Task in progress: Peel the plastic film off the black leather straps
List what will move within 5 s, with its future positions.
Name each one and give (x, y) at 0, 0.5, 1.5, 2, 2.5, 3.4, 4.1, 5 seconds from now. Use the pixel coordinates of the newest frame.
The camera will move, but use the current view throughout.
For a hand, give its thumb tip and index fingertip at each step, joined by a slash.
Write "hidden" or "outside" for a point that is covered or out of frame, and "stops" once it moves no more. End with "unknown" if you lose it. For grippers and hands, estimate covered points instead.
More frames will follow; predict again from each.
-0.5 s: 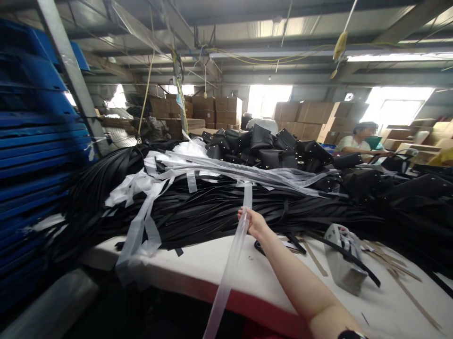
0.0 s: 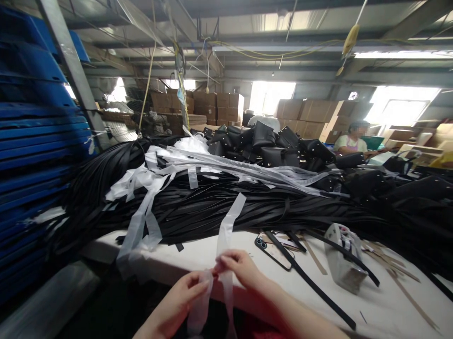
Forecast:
translucent plastic film sleeve: (222, 259) (217, 301) (225, 297) (216, 305) (214, 306) (225, 284) (216, 299) hidden
left hand: (210, 283)/(213, 283) (226, 285)/(224, 290) (230, 313)/(226, 322) (209, 303)/(214, 291) (208, 302)/(211, 303) (213, 290)/(213, 284) (217, 289)/(221, 285) unknown
right hand: (221, 258)/(220, 263) (224, 318)/(215, 306) (221, 290)/(223, 294) (212, 324)/outside (218, 322)/(221, 337) (233, 299)/(223, 313) (227, 314)/(220, 309) (230, 271)/(231, 252)

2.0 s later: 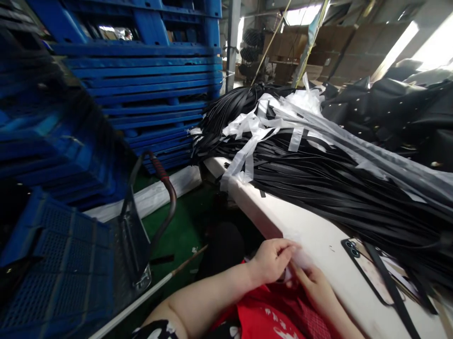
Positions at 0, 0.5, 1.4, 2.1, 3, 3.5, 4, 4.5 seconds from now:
translucent plastic film sleeve: (297, 256) (292, 254) (312, 250) (300, 252) hidden hidden (255, 101) (273, 111)
left hand: (296, 250)/(300, 246) (293, 249)/(292, 251) (300, 245)/(295, 240) (306, 247)/(306, 247) unknown
right hand: (288, 264)/(286, 278) (293, 267)/(286, 275) (327, 269)/(302, 266) (309, 271)/(299, 261) (304, 240)/(311, 227) (302, 245)/(309, 227) (315, 209)/(310, 212) (283, 149)/(283, 152)

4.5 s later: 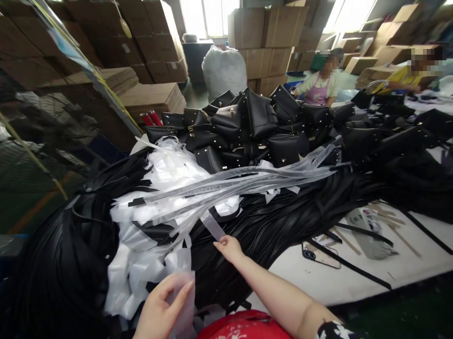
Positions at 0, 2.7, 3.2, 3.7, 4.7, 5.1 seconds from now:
translucent plastic film sleeve: (184, 301) hidden hidden outside (194, 336) outside
black leather strap: hidden hidden hidden (290, 333) (272, 329) (245, 328)

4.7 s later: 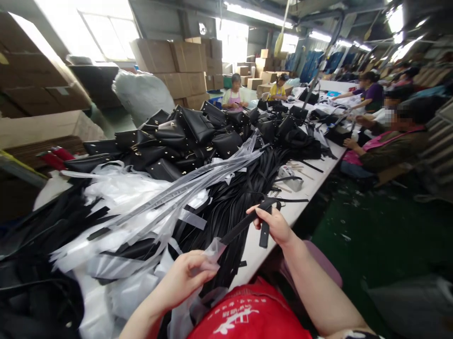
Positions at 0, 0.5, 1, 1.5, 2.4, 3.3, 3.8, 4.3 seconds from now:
translucent plastic film sleeve: (209, 262) (217, 276) (223, 264) (236, 242) (220, 243) (217, 248) (231, 239) (274, 205)
black leather strap: (248, 221) (237, 235) (249, 237) (257, 228) (237, 231) (242, 221) (249, 221) (283, 196)
left hand: (215, 273)/(218, 276) (227, 262)/(223, 269) (233, 259)/(233, 265) (241, 249)/(241, 258) (227, 239)/(227, 249) (224, 240)/(221, 250) (236, 229)/(233, 239) (278, 198)/(274, 205)
right hand: (256, 209)/(248, 212) (232, 223)/(226, 233) (237, 228)/(231, 235) unknown

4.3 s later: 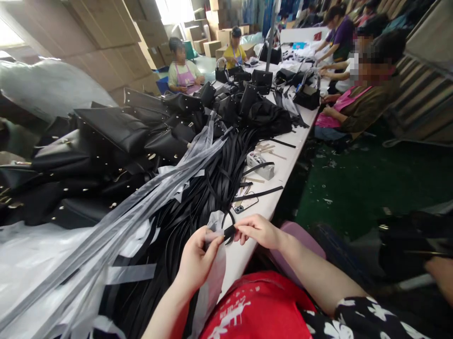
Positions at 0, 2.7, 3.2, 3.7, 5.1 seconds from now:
translucent plastic film sleeve: (214, 250) hidden hidden (209, 245) (211, 284)
black leather strap: (230, 226) hidden hidden (232, 235) (231, 248)
small thread snips with white wrapping: hidden (259, 141) (245, 186) (258, 228) (239, 260)
right hand: (237, 231)/(234, 240) (259, 142)/(255, 140) (248, 185)/(247, 186) (255, 230)/(252, 238) (239, 268)/(241, 274)

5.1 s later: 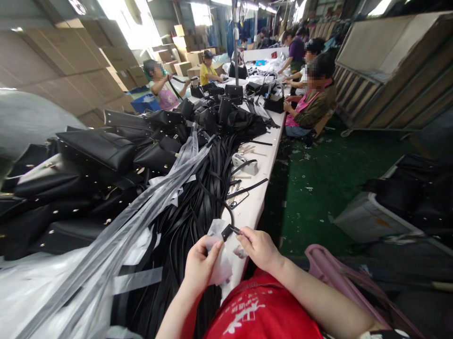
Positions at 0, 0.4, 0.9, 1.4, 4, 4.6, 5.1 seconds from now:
translucent plastic film sleeve: (218, 252) (220, 253) (211, 261) (200, 296) hidden hidden hidden
black leather strap: (230, 222) (232, 222) (231, 226) (235, 231) hidden hidden hidden
small thread snips with white wrapping: (238, 233) (239, 233) (242, 233) (217, 255) (249, 223) (248, 170) (235, 151)
left hand: (221, 241)/(221, 247) (224, 243)/(222, 250) (211, 238)/(213, 238) (202, 257)/(204, 260) unknown
right hand: (239, 237)/(241, 243) (240, 237)/(243, 244) (244, 230)/(238, 245) (213, 259)/(217, 252) (247, 224)/(246, 228) (247, 168)/(248, 169) (234, 153)/(236, 151)

